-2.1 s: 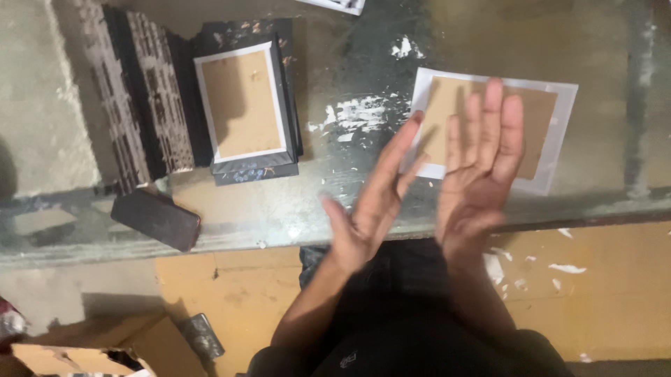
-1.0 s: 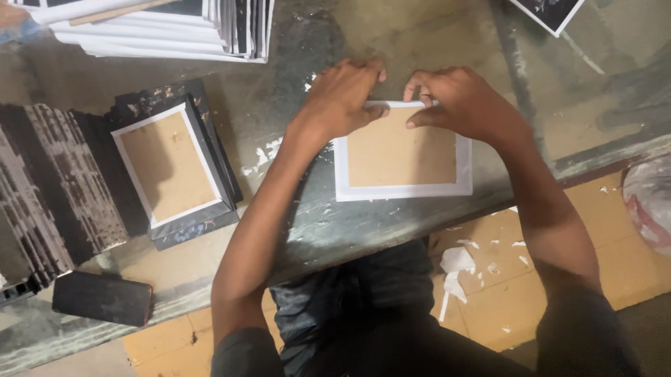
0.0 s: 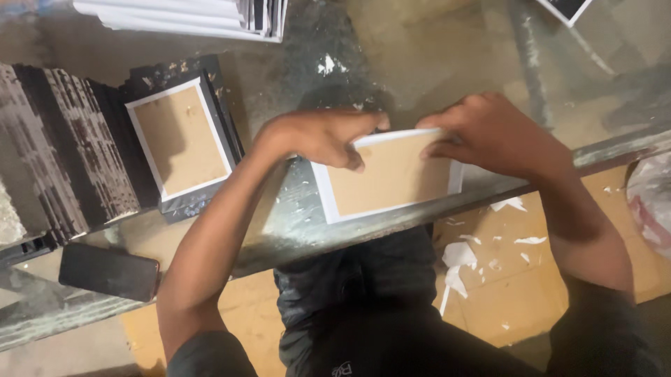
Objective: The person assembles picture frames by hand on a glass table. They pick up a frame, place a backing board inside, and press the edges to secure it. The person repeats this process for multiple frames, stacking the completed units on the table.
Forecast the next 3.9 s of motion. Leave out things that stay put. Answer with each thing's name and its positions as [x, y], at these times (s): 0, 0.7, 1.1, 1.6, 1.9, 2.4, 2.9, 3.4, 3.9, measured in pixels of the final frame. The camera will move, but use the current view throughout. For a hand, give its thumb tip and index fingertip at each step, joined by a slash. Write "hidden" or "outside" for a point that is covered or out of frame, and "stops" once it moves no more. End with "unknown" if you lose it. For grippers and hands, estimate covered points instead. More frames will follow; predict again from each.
board wrapped in black clock-print paper: [390, 174] [381, 151] [383, 145] [393, 127] [408, 181] [390, 165] [384, 154] stops
left hand: [359, 167]/[387, 125] [350, 152]/[363, 121] [317, 150]/[326, 120] [365, 117]/[346, 134] [339, 178]/[361, 112] [321, 177]/[372, 134] [342, 165]/[356, 128] [315, 160]/[320, 135] [369, 147]/[348, 158]
right hand: [425, 155]/[420, 131] [389, 149]/[376, 124] [394, 161]/[431, 86] [383, 168]/[478, 99] [420, 189]/[420, 170] [421, 155]/[426, 136] [409, 146]/[405, 130] [414, 159]/[445, 109] [407, 180]/[434, 131]

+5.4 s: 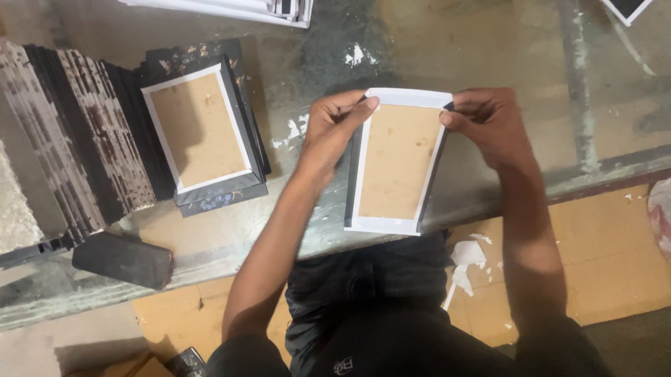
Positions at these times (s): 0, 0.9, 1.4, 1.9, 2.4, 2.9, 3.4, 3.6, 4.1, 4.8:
board wrapped in black clock-print paper: [396, 161] [390, 187] [401, 184] [394, 190] [396, 177] [447, 155] [405, 180] [404, 179] [392, 178] [385, 181]
left hand: [374, 104]/[381, 101] [370, 156]/[386, 137] [434, 84]/[445, 49] [440, 55]/[450, 29] [399, 115]/[375, 96] [387, 198]/[384, 172] [360, 131]/[382, 138] [366, 136]/[380, 140] [351, 139]/[364, 127] [363, 81]/[365, 71]
right hand: [442, 114]/[439, 107] [395, 177]/[388, 130] [402, 172]/[427, 129] [393, 185]/[482, 120] [385, 214]/[441, 126] [488, 158]/[487, 113] [482, 130]/[453, 149] [470, 132]/[451, 148] [418, 135]/[418, 121] [388, 176]/[383, 146]

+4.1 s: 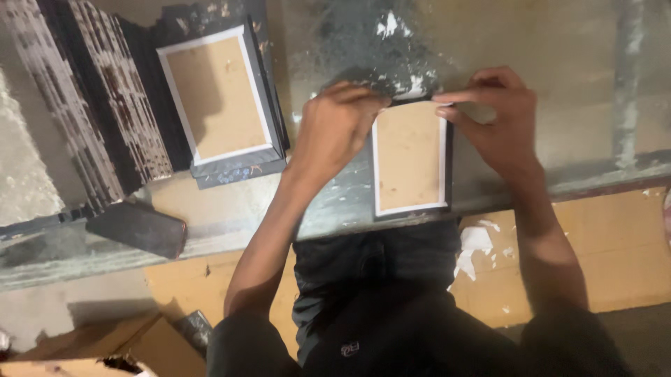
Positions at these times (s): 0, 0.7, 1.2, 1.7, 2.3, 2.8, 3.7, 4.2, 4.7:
board wrapped in black clock-print paper: [411, 157] [401, 160] [399, 158] [392, 159] [222, 89] stops
board wrapped in black clock-print paper: hidden hidden hidden hidden hidden outside [420, 163] [446, 194] [443, 136]
left hand: [374, 112]/[388, 100] [392, 48]/[396, 37] [474, 68]/[506, 36] [447, 108]/[412, 102] [269, 101]/[242, 97] outside [312, 6]/[345, 26] [390, 191]/[422, 158] [387, 136]/[419, 87]
right hand: [444, 113]/[446, 98] [406, 154]/[404, 123] [408, 145]/[507, 76] [405, 196]/[473, 120] [446, 148]/[481, 108] [461, 138]/[495, 106] [489, 157]/[479, 152] [465, 173]/[447, 150] [479, 107]/[466, 92]

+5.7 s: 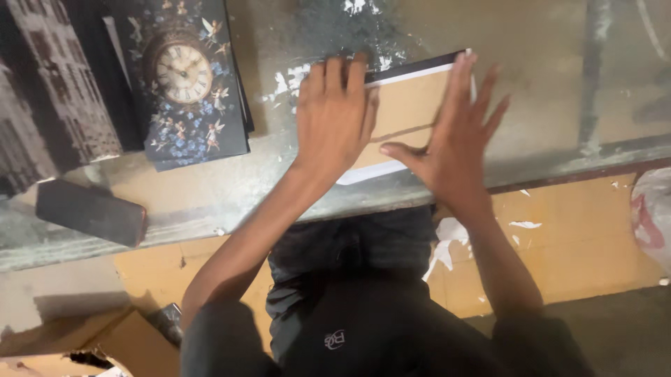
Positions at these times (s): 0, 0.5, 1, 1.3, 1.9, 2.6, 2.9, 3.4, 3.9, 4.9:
board wrapped in black clock-print paper: [404, 118] [406, 149] [423, 122] [418, 126] [408, 135] [406, 129] [413, 136] [418, 113] [415, 116] [404, 138]
left hand: [372, 92]/[360, 56] [367, 113]/[393, 77] [369, 114]/[419, 69] [365, 124]/[403, 78] [320, 131]/[330, 112] [385, 103]/[384, 78] [402, 103]/[371, 127] [391, 67]/[403, 66] [384, 33]/[402, 52] [381, 103]/[398, 80]
right hand: [379, 154]/[465, 69] [450, 176]/[448, 159] [464, 101]/[468, 80] [462, 108]/[456, 95] [444, 147]/[495, 97] [384, 169]/[440, 91] [390, 172]/[516, 111] [500, 80]/[471, 76] [469, 53]/[456, 59] [420, 120]/[427, 58]

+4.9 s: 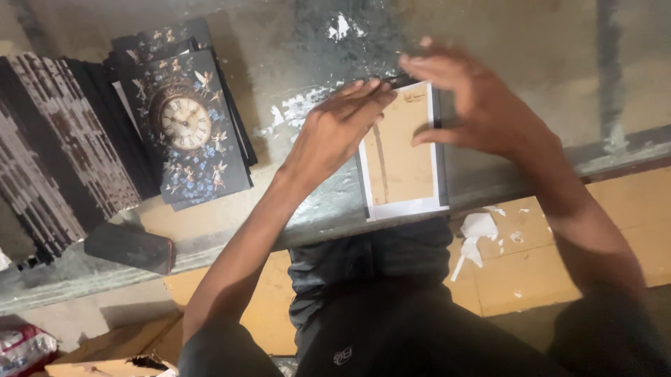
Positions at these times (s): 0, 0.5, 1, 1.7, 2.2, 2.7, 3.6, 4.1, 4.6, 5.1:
board wrapped in black clock-print paper: [401, 150] [402, 146] [399, 149] [487, 58] [427, 156] [412, 159] [387, 149] [386, 149] [383, 141] [381, 145]
right hand: [417, 128]/[417, 65] [415, 138]/[416, 94] [416, 131]/[505, 56] [491, 147]/[576, 87] [513, 103]/[482, 118] [470, 109]/[465, 106] [395, 149]/[383, 96] [395, 150]/[391, 114] [403, 131]/[503, 41] [396, 201]/[444, 106]

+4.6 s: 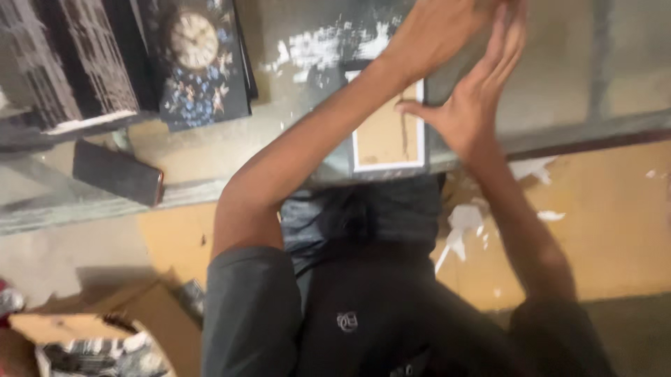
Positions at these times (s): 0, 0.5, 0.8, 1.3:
board wrapped in black clock-print paper: [387, 117] [386, 116] [239, 25] [142, 65]
right hand: [405, 113]/[504, 29] [394, 175]/[449, 79] [395, 138]/[423, 92] [418, 108]/[430, 90]

